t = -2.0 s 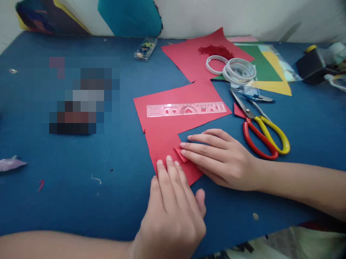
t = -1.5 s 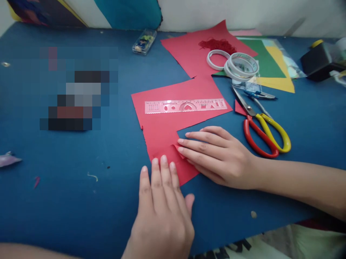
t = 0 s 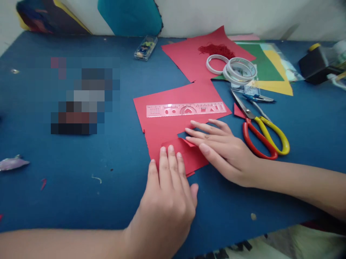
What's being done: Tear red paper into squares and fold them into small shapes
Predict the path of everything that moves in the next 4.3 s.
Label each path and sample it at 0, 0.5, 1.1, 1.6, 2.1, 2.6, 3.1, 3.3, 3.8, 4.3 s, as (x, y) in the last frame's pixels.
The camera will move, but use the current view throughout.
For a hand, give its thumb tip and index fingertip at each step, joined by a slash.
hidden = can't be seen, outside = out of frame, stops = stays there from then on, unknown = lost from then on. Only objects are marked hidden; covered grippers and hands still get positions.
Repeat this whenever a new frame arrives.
small red paper square: (184, 156) (183, 156) (183, 157) (183, 155) (182, 156) (185, 165) stops
left hand: (192, 181)/(182, 156) (193, 181)/(185, 156) (195, 181)/(185, 159) (191, 179)/(186, 161) (196, 181)/(183, 158) (192, 184)/(184, 165) (198, 187)/(186, 167) stops
right hand: (203, 146)/(184, 140) (197, 154)/(182, 146) (194, 149)/(183, 139) (196, 151)/(183, 140) (192, 153)/(179, 142) (196, 147)/(184, 140) (192, 163)/(186, 149) (196, 159)/(183, 148) (191, 159)/(177, 148) (194, 156)/(177, 144)

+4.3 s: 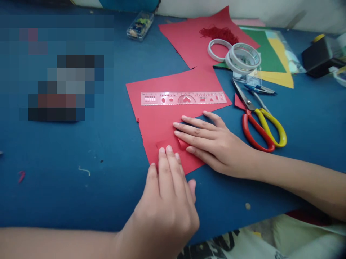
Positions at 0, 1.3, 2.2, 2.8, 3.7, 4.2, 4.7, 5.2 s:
small red paper square: (181, 158) (181, 157) (180, 158) (185, 167) (184, 169) (184, 168) (187, 168) (197, 174)
left hand: (195, 180)/(183, 159) (196, 178)/(188, 156) (174, 189)/(179, 161) (189, 201)/(188, 173) (198, 191)/(187, 169) (195, 195)/(186, 171) (196, 197)/(192, 176) (207, 198)/(203, 172)
right hand: (191, 148)/(173, 135) (202, 146)/(183, 145) (200, 146)/(182, 144) (198, 149)/(192, 142) (196, 163)/(185, 155) (201, 159)/(183, 156) (202, 152)/(187, 152) (198, 156)/(202, 151)

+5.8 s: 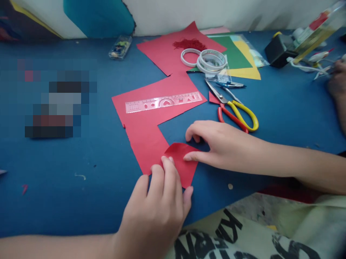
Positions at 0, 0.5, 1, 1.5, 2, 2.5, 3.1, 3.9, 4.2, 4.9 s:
small red paper square: (178, 165) (175, 175) (175, 159) (174, 158) (174, 159) (174, 159) (173, 159) (173, 160) (173, 160) (170, 160)
left hand: (189, 187)/(175, 167) (199, 199)/(198, 184) (194, 192)/(184, 166) (193, 186)/(179, 157) (186, 194)/(173, 161) (190, 186)/(176, 159) (185, 184)/(176, 161) (177, 191)/(183, 172) (184, 185)/(175, 159) (178, 165)/(172, 143)
right hand: (186, 157)/(190, 145) (174, 157)/(167, 159) (181, 144)/(171, 142) (190, 149)/(178, 149) (189, 154)/(177, 156) (189, 154)/(179, 157) (186, 155)/(171, 146) (187, 157)/(171, 151) (191, 158)/(179, 157) (190, 158)/(180, 155)

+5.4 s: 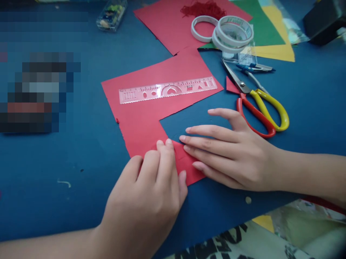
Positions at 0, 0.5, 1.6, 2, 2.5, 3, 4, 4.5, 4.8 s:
small red paper square: (176, 165) (175, 165) (176, 170) (179, 168) (181, 167) (179, 168) (181, 169) stops
left hand: (185, 174)/(175, 146) (183, 176)/(180, 147) (175, 159)/(160, 162) (177, 178)/(180, 155) (164, 171)/(177, 153) (164, 176)/(176, 157) (167, 189)/(175, 169) (169, 192)/(181, 174) (170, 185)/(178, 172)
right hand: (196, 162)/(186, 157) (196, 161)/(187, 158) (198, 167)/(192, 164) (202, 165)/(195, 167) (193, 160)/(194, 154) (190, 151)/(186, 146) (191, 148)/(190, 147) (191, 141)/(196, 145) (191, 148)/(194, 151)

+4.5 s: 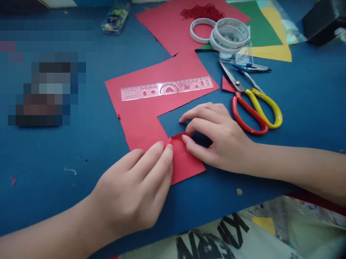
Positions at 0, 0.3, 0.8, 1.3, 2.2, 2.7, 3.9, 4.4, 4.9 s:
left hand: (164, 180)/(176, 166) (166, 175)/(173, 163) (168, 171)/(171, 164) (166, 173)/(169, 167) (169, 176)/(169, 169) (169, 177)/(168, 170) (168, 177)/(170, 169) (169, 172)/(168, 165) (167, 170)/(167, 165)
right hand: (186, 135)/(190, 140) (185, 142)/(189, 144) (185, 152)/(182, 154) (186, 151)/(187, 153) (191, 169)/(181, 153) (190, 170)/(181, 153) (188, 171)/(178, 150) stops

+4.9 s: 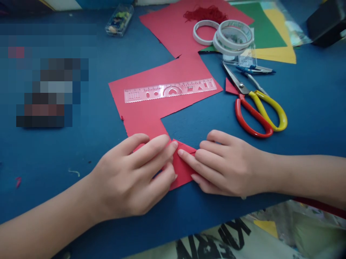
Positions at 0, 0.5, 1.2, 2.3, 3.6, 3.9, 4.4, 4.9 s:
left hand: (170, 173)/(170, 167) (170, 173)/(170, 167) (171, 176)/(173, 165) (154, 164)/(175, 154) (161, 171)/(177, 159) (159, 174)/(170, 167) (166, 164)/(175, 149) (168, 189)/(175, 157)
right hand: (192, 175)/(182, 154) (193, 176)/(184, 156) (194, 187)/(194, 157) (190, 182)/(187, 166) (195, 158)/(185, 153) (195, 157)/(186, 154) (194, 165)/(184, 154) (200, 166)/(189, 156)

